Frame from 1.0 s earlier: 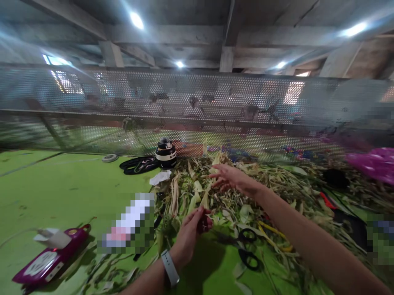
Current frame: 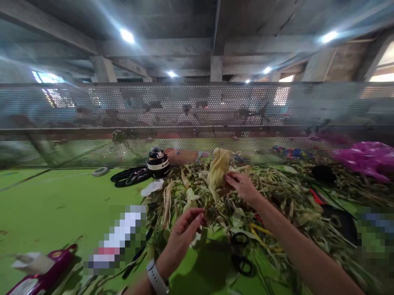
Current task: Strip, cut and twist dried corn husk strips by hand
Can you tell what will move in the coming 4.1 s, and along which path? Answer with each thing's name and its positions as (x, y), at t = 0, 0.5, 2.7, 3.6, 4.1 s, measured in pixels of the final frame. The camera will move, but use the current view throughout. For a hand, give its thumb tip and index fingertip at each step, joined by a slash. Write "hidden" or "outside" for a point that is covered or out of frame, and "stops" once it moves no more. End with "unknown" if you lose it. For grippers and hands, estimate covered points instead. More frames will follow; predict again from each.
whole dried corn husk bundle: (218, 172) (230, 170) (239, 190) (228, 188) (227, 191)
left hand: (203, 216)/(204, 214) (219, 181)/(218, 174) (239, 205)/(240, 204) (220, 182)/(217, 180) (211, 184)/(210, 182)
right hand: (224, 176)/(223, 181) (226, 184)/(222, 188) unknown

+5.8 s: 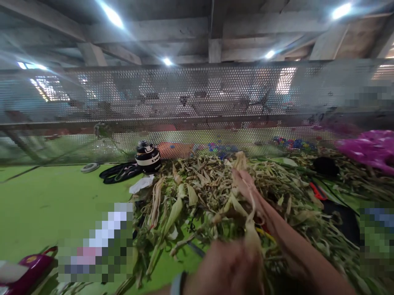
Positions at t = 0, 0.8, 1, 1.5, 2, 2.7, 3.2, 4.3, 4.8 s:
whole dried corn husk bundle: (241, 174) (242, 181) (239, 183) (232, 188) stops
pale corn husk leaf: (252, 242) (129, 252) (155, 230) (186, 240) (188, 242) (196, 220) (201, 233) (203, 240) (196, 244)
left hand: (250, 239)/(256, 265) (140, 237)/(141, 250) (165, 213)/(168, 220) (193, 237)/(179, 244) (187, 243)/(179, 249) (202, 239)/(202, 221) (196, 231)/(197, 234) (204, 253)/(205, 255) (199, 244)/(195, 250)
right hand: (227, 171)/(234, 181) (239, 169)/(237, 173) (231, 175)/(236, 153) (197, 216)/(209, 220) (218, 218)/(227, 218) (202, 234)/(205, 230) (207, 225)/(212, 233) (201, 256)/(195, 254) outside

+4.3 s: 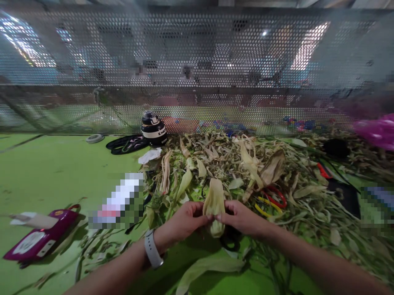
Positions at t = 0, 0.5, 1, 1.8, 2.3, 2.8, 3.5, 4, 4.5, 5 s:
pale corn husk leaf: (215, 206) (208, 210) (204, 185) (217, 210) (217, 212) (217, 203) (229, 189) (233, 187) (215, 205) (223, 197)
wide corn husk piece: hidden (240, 247) (290, 189) hidden hidden hidden hidden hidden hidden hidden
thin corn husk strip: hidden hidden hidden hidden hidden hidden (185, 191) (139, 158) hidden hidden
left hand: (217, 217)/(216, 219) (211, 210)/(206, 215) (208, 199)/(208, 205) (217, 212)/(213, 217) (217, 214)/(210, 221) (214, 209)/(211, 214) (192, 188)/(188, 191) (141, 162)/(139, 162) (217, 214)/(215, 203) (200, 197)/(196, 186)
right hand: (214, 219)/(207, 218) (245, 284)/(235, 285) (266, 197)/(256, 194) (217, 212)/(218, 212) (217, 217)/(217, 214) (216, 213)/(218, 214) (229, 191)/(241, 202) (232, 182)/(236, 187) (216, 206)/(218, 211) (227, 191)/(223, 196)

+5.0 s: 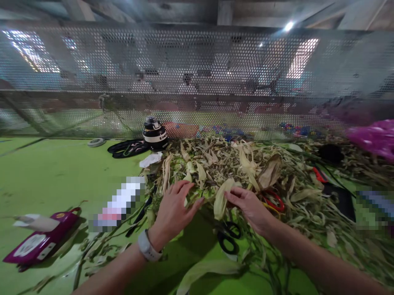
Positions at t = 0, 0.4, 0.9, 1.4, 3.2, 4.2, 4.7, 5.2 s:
pale corn husk leaf: (222, 199) (218, 212) (218, 215) (215, 214) (205, 197) (222, 207) (231, 202) (221, 210)
left hand: (200, 199)/(196, 188) (218, 218)/(214, 222) (217, 217)/(210, 226) (219, 219)/(213, 227) (210, 209)/(206, 209) (209, 211)/(211, 209) (198, 215)/(198, 214) (214, 212)/(211, 213)
right hand: (226, 193)/(222, 199) (216, 213)/(215, 211) (216, 211)/(215, 208) (215, 218)/(217, 224) unknown

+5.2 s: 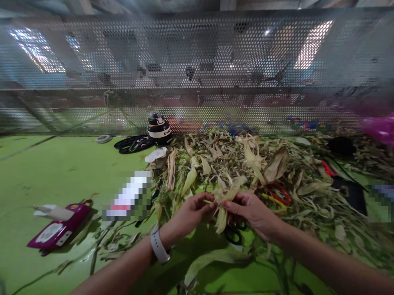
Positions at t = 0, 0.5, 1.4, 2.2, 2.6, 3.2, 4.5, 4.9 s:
pale corn husk leaf: (226, 202) (227, 203) (218, 202) (205, 179) (218, 211) (220, 197) (227, 214) (220, 212)
left hand: (220, 204)/(216, 206) (220, 230)/(226, 200) (214, 226)/(224, 222) (211, 198)/(213, 198) (218, 218)/(225, 219) (209, 204)/(213, 214) (224, 221)/(220, 230) (206, 213)/(197, 224)
right hand: (225, 203)/(222, 204) (225, 198)/(223, 201) (241, 175)/(242, 181) (225, 218)/(222, 221) (224, 213)/(224, 216) (242, 180)/(242, 183) (234, 217)/(242, 226) (243, 215)/(239, 226)

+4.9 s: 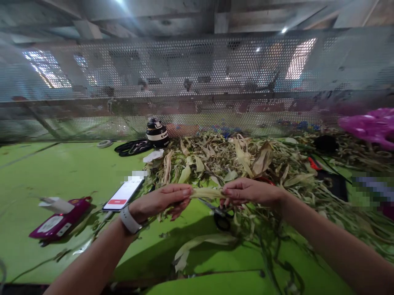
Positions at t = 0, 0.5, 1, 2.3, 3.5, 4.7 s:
pale corn husk leaf: (206, 193) (214, 208) (210, 194) (213, 169) (199, 161) (213, 165)
left hand: (193, 194)/(186, 205) (202, 202)/(189, 212) (204, 194)/(193, 204) (206, 170)/(203, 177) (195, 163)/(196, 171) (211, 169)/(214, 172)
right hand: (225, 194)/(224, 207) (227, 180)/(217, 182) (216, 190)/(216, 207) (223, 171)/(227, 180) (231, 183)/(229, 181) (210, 155)/(213, 158)

